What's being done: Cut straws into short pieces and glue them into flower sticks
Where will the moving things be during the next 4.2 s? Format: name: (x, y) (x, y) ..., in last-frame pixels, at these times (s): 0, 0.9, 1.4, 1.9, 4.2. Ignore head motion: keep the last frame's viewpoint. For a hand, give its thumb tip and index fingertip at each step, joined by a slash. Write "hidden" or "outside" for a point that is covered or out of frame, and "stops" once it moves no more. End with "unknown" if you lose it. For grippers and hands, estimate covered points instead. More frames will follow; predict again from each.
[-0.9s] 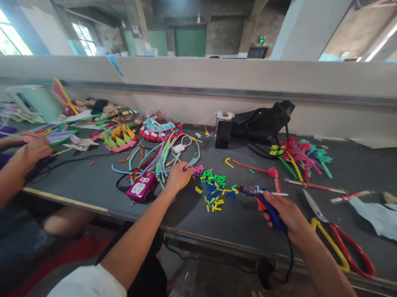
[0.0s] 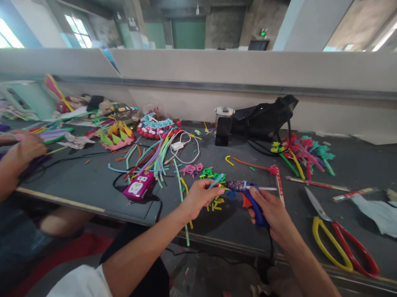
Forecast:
blue hot glue gun: (249, 194) (244, 194) (266, 198) (279, 202) (276, 186)
light blue fuzzy stick: (212, 185) (206, 201) (193, 201) (207, 189) (210, 185)
flat red and white strip: (280, 191) (280, 191) (280, 191) (280, 191) (258, 205)
left hand: (226, 189)/(219, 192) (222, 188)/(218, 192) (214, 185)/(199, 189) (212, 191)/(200, 199) (213, 189)/(211, 194)
right hand: (250, 188)/(249, 199) (247, 187)/(244, 199) (264, 192)/(266, 199) (276, 197)/(278, 207) (269, 187)/(271, 183)

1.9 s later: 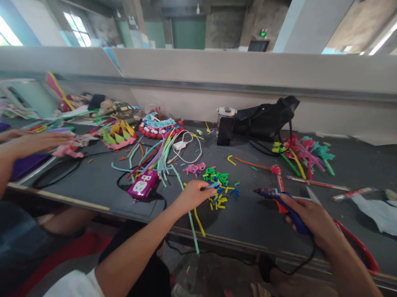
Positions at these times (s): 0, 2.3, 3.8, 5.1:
blue hot glue gun: (282, 200) (280, 184) (270, 202) (268, 196)
light blue fuzzy stick: (211, 187) (214, 183) (204, 169) (189, 192)
flat red and white strip: (280, 183) (264, 202) (257, 189) (257, 189)
left hand: (215, 190)/(204, 197) (217, 188)/(214, 193) (206, 173)/(203, 181) (202, 166)/(199, 171)
right hand: (278, 196)/(279, 206) (272, 185)/(273, 182) (276, 199)/(282, 202) (208, 163)/(206, 166)

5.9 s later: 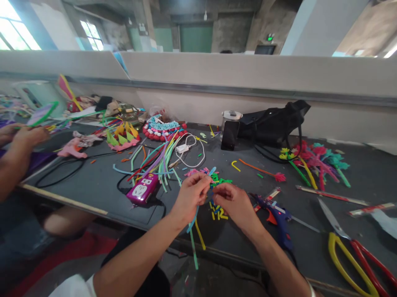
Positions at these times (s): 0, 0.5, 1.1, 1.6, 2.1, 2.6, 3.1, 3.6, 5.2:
light blue fuzzy stick: (198, 205) (213, 185) (219, 184) (219, 185) (220, 185) (219, 185) (222, 186) (225, 191) (226, 191)
short pink fuzzy piece: (214, 191) (217, 182) (234, 181) (235, 187) (235, 189) (222, 191) (236, 184) (232, 189) (231, 188)
left hand: (213, 178)/(206, 186) (219, 183)/(214, 191) (223, 186)/(219, 193) (222, 187)/(219, 194) (222, 187)/(218, 195) (222, 187)/(217, 196) (224, 188)/(223, 196) (228, 192)/(227, 201) (225, 193)/(225, 203)
right hand: (215, 194)/(213, 192) (219, 190)/(217, 188) (237, 184)/(234, 179) (241, 184)/(237, 182) (238, 187)/(237, 187) (224, 197)/(224, 198) (241, 185)/(238, 180) (238, 188)/(234, 189) (239, 186)/(236, 181)

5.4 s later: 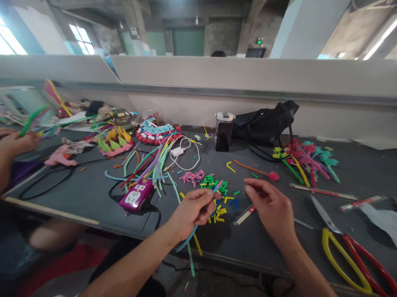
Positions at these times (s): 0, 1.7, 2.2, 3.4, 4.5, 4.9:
blue hot glue gun: hidden (284, 208) (288, 192) (250, 198) (251, 199) (253, 201)
light blue fuzzy stick: (200, 219) (193, 219) (192, 218) (191, 223) stops
short pink fuzzy piece: (220, 184) (209, 176) (210, 176) (213, 182) stops
left hand: (216, 192)/(220, 199) (207, 187)/(208, 192) (206, 187)/(209, 193) (210, 189)/(212, 196) stops
right hand: (249, 188)/(246, 183) (285, 217)/(285, 221) (286, 197)/(278, 189) (244, 212)/(241, 206) (245, 210)/(240, 202) (246, 213)/(243, 205)

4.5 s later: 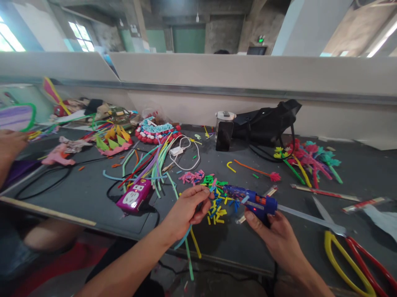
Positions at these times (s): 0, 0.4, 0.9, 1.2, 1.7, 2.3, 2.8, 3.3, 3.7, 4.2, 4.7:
blue hot glue gun: (253, 202) (255, 203) (258, 198) (259, 198) (275, 196) (276, 202) (279, 209) stops
light blue fuzzy stick: (190, 227) (190, 226) (186, 223) (183, 219) (181, 220) (181, 217) (182, 216) (182, 217) (190, 224) (194, 228) (194, 228)
short pink fuzzy piece: (215, 182) (215, 182) (206, 177) (201, 173) (200, 173) (199, 171) (199, 171) (199, 171) (212, 178) (216, 182) (218, 184)
short pink fuzzy piece: hidden hidden hidden hidden hidden hidden hidden (215, 174) (232, 184) (225, 185) (221, 187)
left hand: (211, 190)/(213, 199) (211, 190)/(212, 198) (203, 186)/(205, 193) (198, 183)/(201, 189) (199, 182)/(201, 188) (197, 180)/(198, 186) (197, 179)/(199, 185) (197, 181)/(199, 186) (208, 188)/(210, 194) (212, 190)/(214, 197) (215, 193)/(215, 199)
right hand: (246, 212)/(241, 204) (247, 216)/(244, 207) (265, 207)/(261, 193) (275, 209)/(265, 195) (273, 205)/(271, 205) (278, 207)/(281, 222) (228, 175)/(223, 175) (213, 173)/(215, 173) (232, 188)/(232, 182) (228, 186)/(226, 183) (224, 187)/(223, 187)

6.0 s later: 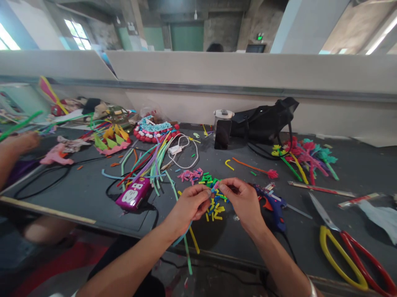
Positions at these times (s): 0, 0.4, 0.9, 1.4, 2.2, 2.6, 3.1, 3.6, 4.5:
blue hot glue gun: (274, 204) (274, 204) (274, 204) (277, 199) (282, 192) (252, 200) (248, 199) (248, 199) (262, 202)
short pink fuzzy piece: (216, 184) (216, 184) (208, 176) (204, 171) (206, 174) (208, 177) stops
short pink fuzzy piece: (218, 186) (218, 186) (210, 178) (207, 173) (208, 176) (210, 179) stops
left hand: (214, 191)/(210, 199) (214, 191)/(210, 199) (208, 186)/(208, 194) (203, 181)/(200, 187) (203, 183)/(201, 191) (205, 185)/(201, 195) stops
right hand: (221, 185)/(219, 187) (221, 185)/(219, 187) (242, 179)/(239, 177) unknown

